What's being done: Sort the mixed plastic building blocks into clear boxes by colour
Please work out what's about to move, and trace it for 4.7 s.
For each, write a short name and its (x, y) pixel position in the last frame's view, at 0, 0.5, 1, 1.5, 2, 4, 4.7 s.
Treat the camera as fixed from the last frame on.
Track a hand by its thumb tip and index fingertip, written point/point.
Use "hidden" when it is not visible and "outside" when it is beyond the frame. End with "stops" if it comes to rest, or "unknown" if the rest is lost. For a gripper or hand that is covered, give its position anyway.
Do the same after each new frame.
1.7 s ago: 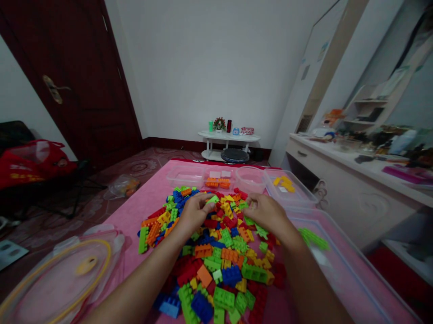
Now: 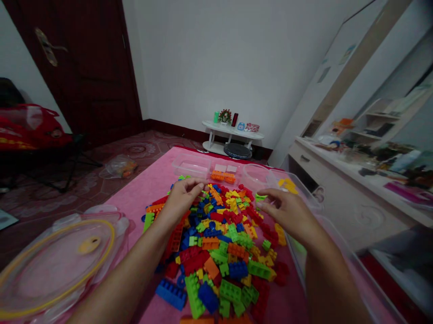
bunch of green blocks: hidden (232, 231) (239, 233) (246, 233) (234, 200) (308, 238) hidden
left hand: (207, 184)/(208, 184) (202, 187)/(203, 186) (224, 239)/(226, 238) (204, 205)/(210, 197) (218, 189)/(216, 187) (200, 177)/(202, 177) (178, 183)/(183, 180)
right hand: (260, 202)/(258, 196) (233, 235)/(230, 224) (246, 241)/(242, 232) (250, 245)/(245, 235) (235, 208)/(239, 205) (302, 226)/(304, 220) (211, 216)/(211, 205)

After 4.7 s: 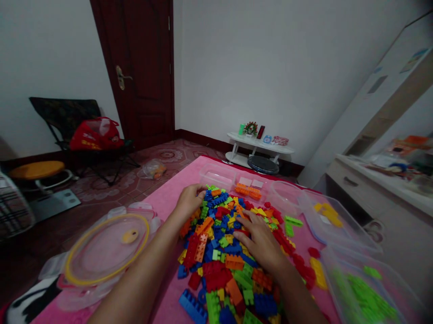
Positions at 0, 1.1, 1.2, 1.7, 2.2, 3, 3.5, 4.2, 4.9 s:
bunch of orange blocks: hidden hidden hidden (262, 214) (280, 216) (269, 207) (246, 188) hidden hidden
left hand: (206, 193)/(209, 190) (217, 196)/(221, 197) (227, 200)/(231, 201) (259, 227)/(259, 229) (220, 193)/(219, 188) (238, 207)/(243, 203) (219, 191)/(225, 191) (215, 204)/(218, 205) (212, 200)/(215, 200)
right hand: (236, 232)/(235, 220) (265, 215)/(268, 209) (267, 213)/(269, 209) (264, 211)/(257, 212) (281, 208)/(270, 211) (271, 202)/(270, 198) (263, 169)/(258, 176) (239, 205)/(238, 200) (253, 181)/(258, 172)

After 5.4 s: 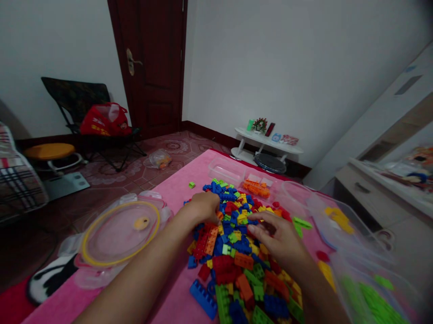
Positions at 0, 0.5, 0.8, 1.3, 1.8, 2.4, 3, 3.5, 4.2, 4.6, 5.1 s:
bunch of orange blocks: (219, 216) (225, 210) (214, 242) (208, 219) (237, 227) (262, 170) (267, 189) hidden hidden hidden hidden
long orange block: hidden hidden hidden hidden hidden hidden (203, 206) (197, 215) (196, 205) (210, 197) (260, 167)
left hand: (219, 226)/(216, 218) (224, 215)/(225, 208) (210, 248)/(216, 239) (211, 227)/(210, 215) (233, 215)/(242, 218) (267, 159)/(268, 164) (255, 180)/(253, 183) (195, 225)/(193, 221) (193, 213)/(194, 205) (207, 201)/(206, 201) (261, 174)/(258, 166)
right hand: (249, 226)/(246, 220) (258, 228)/(254, 220) (259, 230)/(251, 225) (247, 267)/(242, 256) (249, 226)/(246, 216) (310, 213)/(299, 214) (324, 211)/(317, 210) (269, 230)/(264, 223) (267, 231)/(260, 223) (277, 228)/(269, 221) (298, 225)/(288, 219)

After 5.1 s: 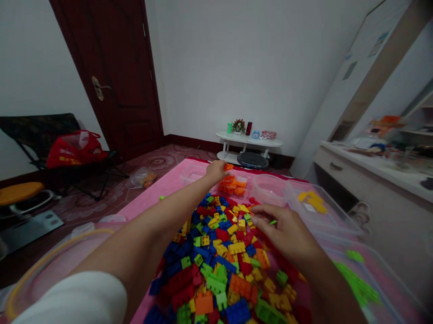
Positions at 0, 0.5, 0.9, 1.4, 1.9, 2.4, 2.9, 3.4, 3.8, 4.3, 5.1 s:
long orange block: (229, 167) (238, 186) hidden hidden hidden hidden hidden hidden hidden hidden hidden
bunch of yellow blocks: hidden hidden hidden (186, 223) (184, 222) (198, 205) (216, 197) (240, 212) (278, 201) (305, 200) (304, 201)
long yellow block: (300, 263) (300, 263) (300, 263) (300, 263) (300, 263) (300, 263) (300, 263) (300, 263) (300, 263) (300, 263) (301, 234)
left hand: (231, 173)/(227, 165) (239, 182)/(238, 173) (211, 219)/(216, 212) (193, 194)/(197, 192) (188, 222)/(188, 212) (204, 201)/(206, 193) (213, 202)/(215, 196) (229, 219)/(239, 211) (224, 214)/(233, 206) (221, 214)/(228, 212) (225, 239)/(229, 235)
right hand: (255, 218)/(249, 213) (257, 218)/(251, 213) (239, 230)/(234, 215) (236, 245)/(231, 233) (239, 240)/(237, 227) (248, 226)/(243, 221) (240, 214)/(238, 205) (247, 200)/(239, 203) (284, 184)/(282, 191) (301, 190)/(307, 192) (303, 239)/(296, 221)

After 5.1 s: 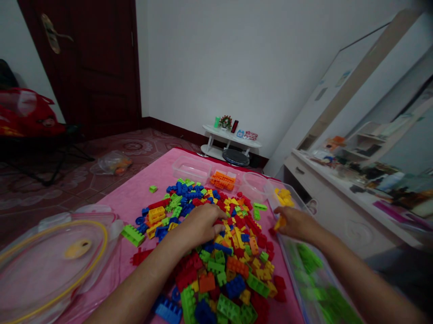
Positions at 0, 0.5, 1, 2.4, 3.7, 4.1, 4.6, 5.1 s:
bunch of red blocks: hidden hidden hidden hidden (241, 214) (223, 214) hidden hidden
left hand: (224, 228)/(227, 224) (215, 219)/(222, 213) (180, 203)/(184, 195) (225, 237)/(233, 227) (227, 214)/(226, 206) (217, 200)/(225, 202) unknown
right hand: (280, 226)/(275, 213) (241, 209)/(238, 204) (211, 238)/(204, 219) (257, 210)/(261, 217) (238, 215)/(236, 214) (226, 218)/(224, 202) (236, 210)/(233, 201) (243, 208)/(238, 204)

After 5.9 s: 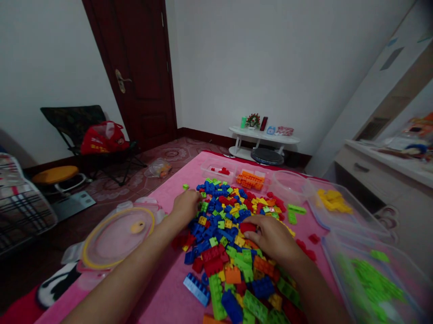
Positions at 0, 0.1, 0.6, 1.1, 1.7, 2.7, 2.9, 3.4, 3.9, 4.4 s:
bunch of red blocks: (248, 228) (249, 224) (203, 270) (222, 247) (237, 217) (215, 160) (215, 156) (223, 171) stops
left hand: (198, 203)/(202, 201) (199, 200)/(203, 199) (193, 248)/(200, 234) (188, 242)/(199, 218) (227, 207)/(239, 204) (210, 149)/(215, 152) (213, 140)/(218, 146) (215, 184)/(211, 172) (199, 211)/(193, 198) (201, 218)/(195, 203)
right hand: (248, 232)/(243, 225) (247, 229)/(243, 223) (210, 273)/(203, 270) (222, 252)/(222, 246) (247, 212)/(249, 205) (264, 204)/(261, 200) (267, 203)/(264, 199) (267, 202)/(262, 202) (257, 208)/(252, 210) (259, 206)/(255, 211)

